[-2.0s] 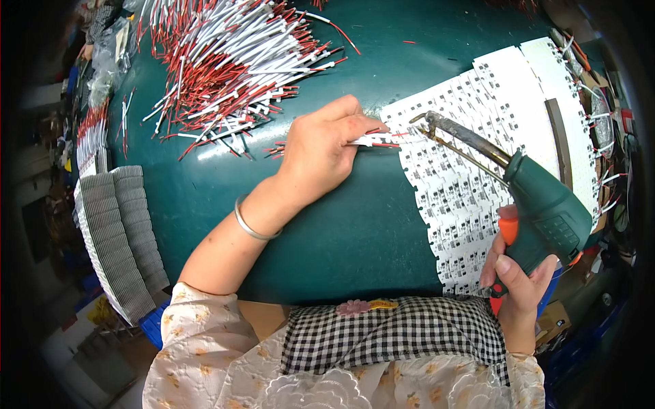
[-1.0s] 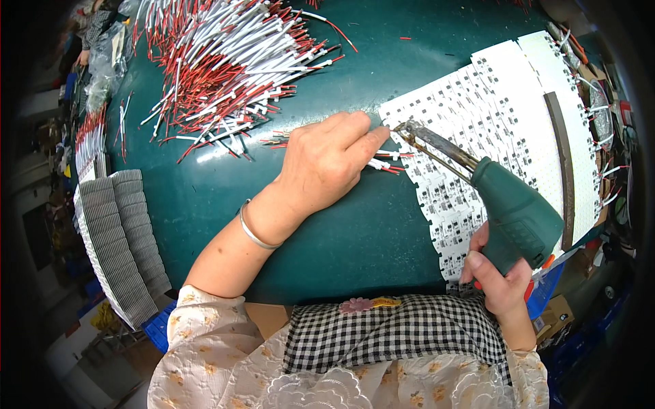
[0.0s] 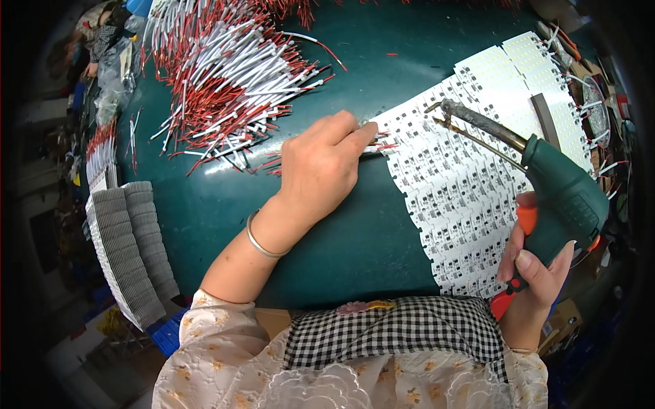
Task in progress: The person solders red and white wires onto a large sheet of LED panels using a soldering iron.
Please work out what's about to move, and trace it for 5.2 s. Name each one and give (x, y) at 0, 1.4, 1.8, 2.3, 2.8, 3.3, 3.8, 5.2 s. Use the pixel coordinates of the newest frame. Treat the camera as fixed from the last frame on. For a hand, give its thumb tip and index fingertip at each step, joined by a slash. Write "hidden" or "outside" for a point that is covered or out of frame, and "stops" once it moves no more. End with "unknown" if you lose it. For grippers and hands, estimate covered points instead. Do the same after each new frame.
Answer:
green soldering gun: (551, 178) (513, 176) (505, 178) (498, 179) (532, 176) (524, 188) (496, 181) (503, 183)
right hand: (523, 253)/(530, 192) (481, 246)/(498, 192) (476, 243)/(490, 193) (471, 239)/(482, 203) (498, 244)/(513, 189) (490, 256)/(506, 200) (469, 243)/(479, 206) (473, 249)/(487, 199)

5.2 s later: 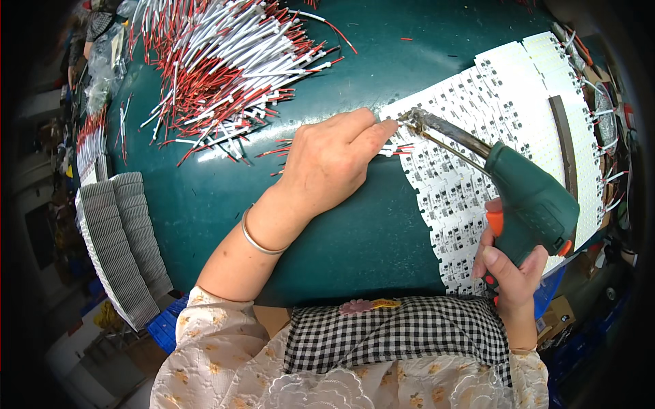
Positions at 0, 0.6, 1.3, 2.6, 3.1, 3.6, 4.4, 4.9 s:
green soldering gun: (516, 184) (528, 183) (553, 196) (517, 206) (541, 202) (614, 215) (563, 180) (551, 184)
small bunch of red and white wires: (342, 152) (342, 153) (341, 154) (346, 152) (347, 154) (338, 143) (356, 145) (360, 147)
left hand: (361, 134)/(390, 125) (361, 134)/(390, 125) (359, 133)/(388, 126) (365, 134)/(395, 131) (366, 136)/(393, 131) (353, 127)/(387, 113) (374, 123)/(396, 114) (378, 129)/(400, 122)
right hand: (484, 250)/(498, 198) (494, 245)/(503, 199) (511, 260)/(518, 209) (479, 265)/(492, 230) (496, 265)/(506, 218) (567, 283)/(582, 218) (529, 249)/(534, 194) (520, 247)/(527, 198)

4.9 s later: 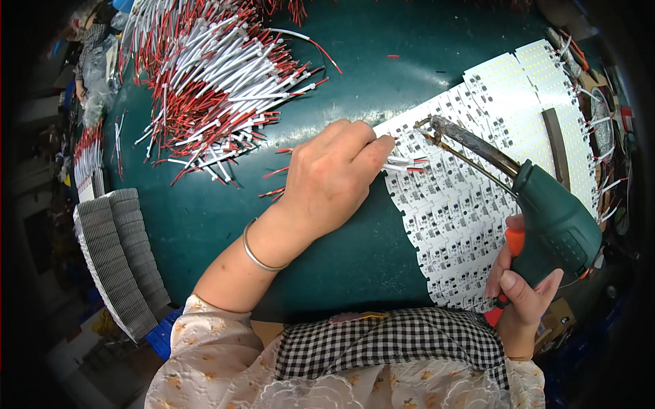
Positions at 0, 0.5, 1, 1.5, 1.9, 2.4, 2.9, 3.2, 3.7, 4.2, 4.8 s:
green soldering gun: (541, 202) (526, 200) (515, 201) (547, 202) (535, 220) (518, 222) (566, 209) (592, 204) (555, 198) (537, 199) (530, 200)
left hand: (365, 150)/(385, 144) (361, 150)/(388, 141) (358, 150)/(388, 143) (359, 150)/(387, 141) (365, 157)/(395, 151) (364, 154)/(393, 150) (367, 161)/(395, 152) (368, 145)/(410, 119) (368, 142)/(402, 129) stops
right hand: (506, 269)/(517, 215) (493, 266)/(505, 219) (481, 266)/(496, 231) (508, 268)/(519, 216) (498, 279)/(510, 234) (479, 281)/(496, 243) (525, 276)/(533, 220) (550, 275)/(559, 213) (517, 272)/(528, 214) (506, 260)/(517, 220) (498, 263)/(511, 223)

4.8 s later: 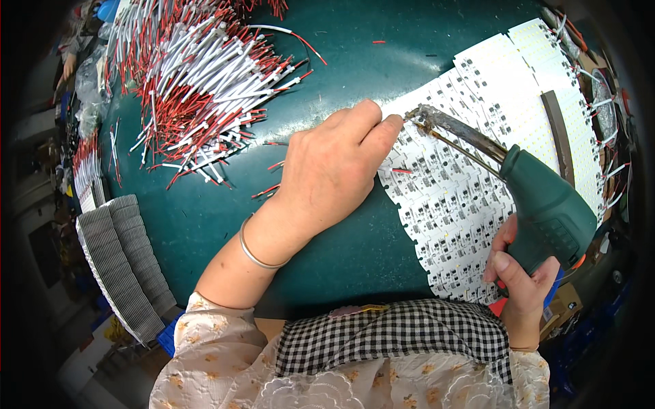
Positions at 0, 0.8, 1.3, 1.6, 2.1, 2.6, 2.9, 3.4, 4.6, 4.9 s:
green soldering gun: (531, 188) (549, 206) (534, 210) (558, 205) (596, 190) (562, 188) (555, 187) (545, 187) (553, 209) (540, 208)
small bunch of red and white wires: (334, 170) (335, 160) (336, 161) (338, 163) (340, 145) stops
left hand: (360, 143)/(394, 123) (363, 134)/(401, 128) (370, 136)/(403, 129) (370, 137)/(401, 131) (379, 136)/(403, 113) (369, 123)/(405, 109) (372, 129)/(407, 118) (377, 128)/(408, 117) (378, 125)/(413, 122) (378, 129)/(412, 123)
right hand: (499, 255)/(512, 212) (512, 267)/(525, 223) (496, 269)/(514, 226) (513, 272)/(526, 220) (555, 267)/(563, 200) (529, 255)/(539, 201) (522, 254)/(533, 203) (504, 259)/(521, 205) (515, 266)/(525, 227) (503, 265)/(519, 221)

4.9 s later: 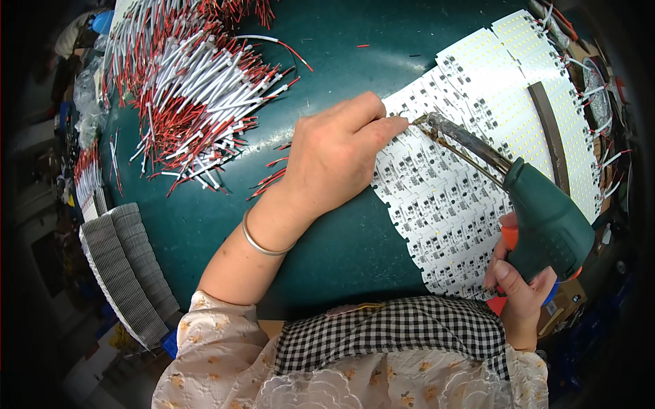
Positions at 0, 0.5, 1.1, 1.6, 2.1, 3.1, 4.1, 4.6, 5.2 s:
green soldering gun: (533, 201) (580, 194) hidden hidden (623, 182) (605, 194) (548, 183) (538, 172) (559, 173)
thick bunch of red and white wires: hidden hidden hidden (186, 110) (194, 83) (204, 112) (353, 153) stops
left hand: (367, 131)/(399, 124) (372, 133)/(404, 124) (301, 118)/(305, 103) (193, 109)/(182, 100) (218, 87)/(205, 73) (240, 76)/(234, 63) (376, 136)/(406, 113) (380, 141)/(409, 112) (378, 141)/(409, 112)
right hand: (497, 260)/(513, 216) (542, 262)/(547, 203) (619, 182)/(618, 177) (623, 218)/(630, 199) (591, 238)/(611, 196) (574, 254)/(583, 197) (519, 254)/(529, 198) (511, 241)/(521, 192) (523, 242)/(531, 193)

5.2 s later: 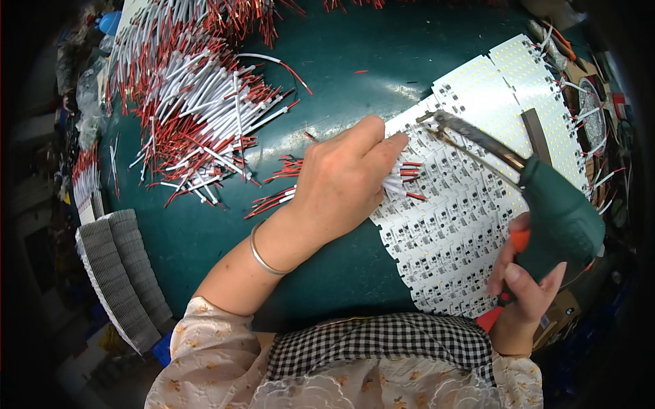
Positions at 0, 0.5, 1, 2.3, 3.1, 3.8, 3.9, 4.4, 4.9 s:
green soldering gun: (548, 196) (550, 210) (527, 214) (556, 197) (539, 194) (550, 197) (559, 197) (550, 212) (529, 215)
thick bunch of red and white wires: (350, 178) (346, 174) (344, 174) (346, 156) (350, 168) (352, 169) (351, 169) (351, 156) (351, 158)
left hand: (372, 165)/(402, 138) (373, 159)/(403, 141) (367, 157)/(402, 143) (364, 136)/(401, 114) (374, 150)/(400, 132) (377, 151)/(402, 133) (376, 150)/(402, 134) (376, 145)/(413, 134) (380, 147)/(412, 136)
right hand: (509, 263)/(520, 216) (513, 273)/(523, 225) (494, 273)/(508, 232) (526, 264)/(534, 210) (509, 261)/(521, 211) (513, 262)/(526, 210) (522, 261)/(531, 208) (517, 273)/(530, 223) (493, 275)/(513, 226)

